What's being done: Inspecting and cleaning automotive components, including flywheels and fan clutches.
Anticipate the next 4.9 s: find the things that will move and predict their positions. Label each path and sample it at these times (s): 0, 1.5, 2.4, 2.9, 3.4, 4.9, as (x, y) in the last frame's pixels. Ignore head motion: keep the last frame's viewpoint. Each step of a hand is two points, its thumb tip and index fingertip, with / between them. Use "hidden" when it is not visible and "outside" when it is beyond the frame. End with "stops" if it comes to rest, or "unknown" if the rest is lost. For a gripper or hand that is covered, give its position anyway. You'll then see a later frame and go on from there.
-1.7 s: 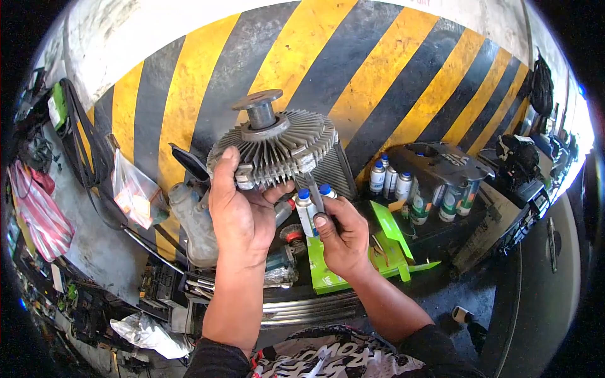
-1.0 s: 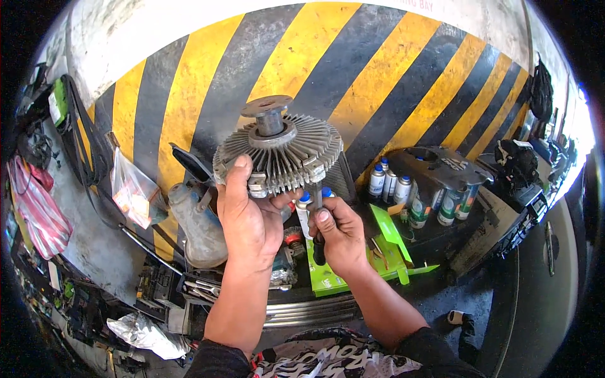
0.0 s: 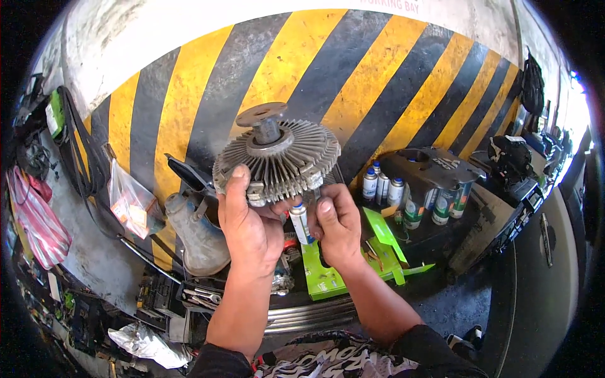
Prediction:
finned metal fan clutch: (276, 157) (276, 155) (273, 165) (264, 227) (199, 217) (91, 184)
metal wrench with black handle: (320, 225) (320, 226) (318, 229) (321, 243) (255, 248) (251, 218)
left hand: (237, 169)/(257, 156) (245, 167)/(263, 157) (236, 169)/(259, 162) (203, 212)/(230, 200) (171, 271)/(175, 219) (69, 197)/(93, 160)
right hand: (321, 199)/(314, 204) (326, 197)/(320, 204) (324, 204)/(306, 216) (310, 178)/(296, 193) (236, 200)/(238, 209) (245, 224)/(249, 218)

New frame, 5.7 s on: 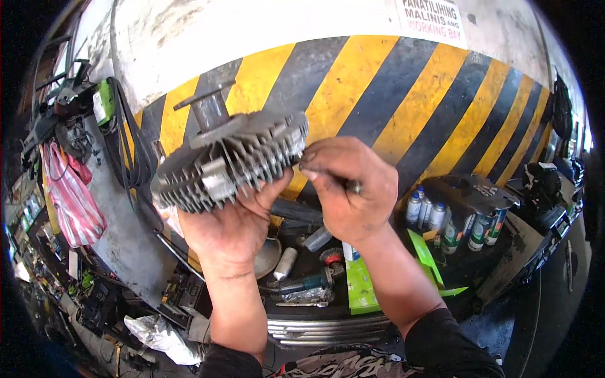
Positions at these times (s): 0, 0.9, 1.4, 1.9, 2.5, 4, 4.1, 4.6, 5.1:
finned metal fan clutch: (230, 156) (256, 176) (262, 185) (268, 184) (265, 192) (271, 200) (271, 200) (272, 200) (275, 198)
metal wrench with black handle: (347, 184) (343, 189) (342, 193) (347, 192) (347, 199) (352, 207) stops
left hand: (185, 165)/(222, 129) (203, 187)/(253, 145) (211, 193)/(257, 156) (217, 195)/(257, 158) (213, 208)/(252, 170) (222, 216)/(257, 177) (223, 216)/(259, 178) (227, 213)/(264, 180) (224, 211)/(261, 173)
right hand: (310, 168)/(312, 162) (326, 179)/(331, 175) (327, 191)/(334, 183) (339, 184)/(338, 185) (336, 201)/(340, 191) (345, 207)/(346, 202) (344, 208)/(347, 202) (349, 208)/(350, 201) (350, 208)/(349, 200)

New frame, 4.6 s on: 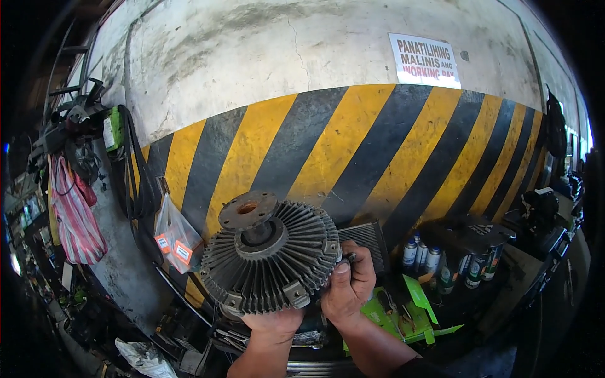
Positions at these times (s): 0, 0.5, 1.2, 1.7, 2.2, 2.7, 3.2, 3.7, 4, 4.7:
metal wrench with black handle: (346, 263) (345, 262) (343, 262) (344, 263) (344, 262) (344, 261) (343, 262) (342, 266) (354, 272) (370, 292)
right hand: (338, 267)/(340, 259) (339, 266)/(339, 257) (339, 261)/(336, 256) (335, 262)/(334, 257) (337, 261)/(338, 260) (336, 261)/(337, 258) (335, 261)/(337, 254) (336, 262)/(335, 255) (336, 262)/(341, 249) (363, 297)/(366, 292)

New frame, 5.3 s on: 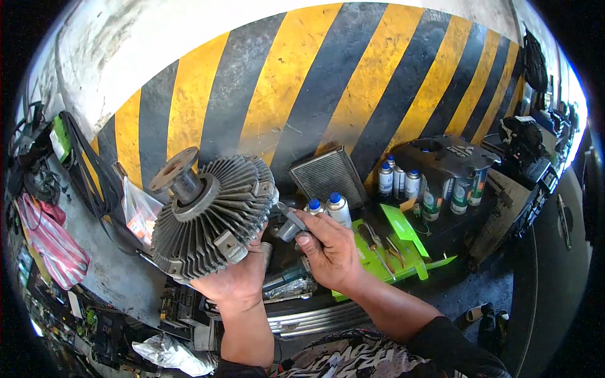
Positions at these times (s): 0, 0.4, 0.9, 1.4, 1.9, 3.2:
finned metal fan clutch: (214, 215) (214, 215) (222, 213) (223, 211) (229, 216) (236, 220)
metal wrench with black handle: (301, 225) (299, 227) (300, 224) (303, 222) (309, 231) (319, 244)
left hand: (171, 232)/(196, 189) (175, 234)/(202, 189) (177, 239)/(204, 192) (182, 238)/(208, 191) (193, 244)/(213, 199) (203, 253)/(221, 208)
right hand: (299, 236)/(296, 210) (298, 237)/(302, 227) (295, 239)/(299, 232) (300, 225)/(300, 219) (310, 215)/(306, 210) (312, 226)/(312, 222)

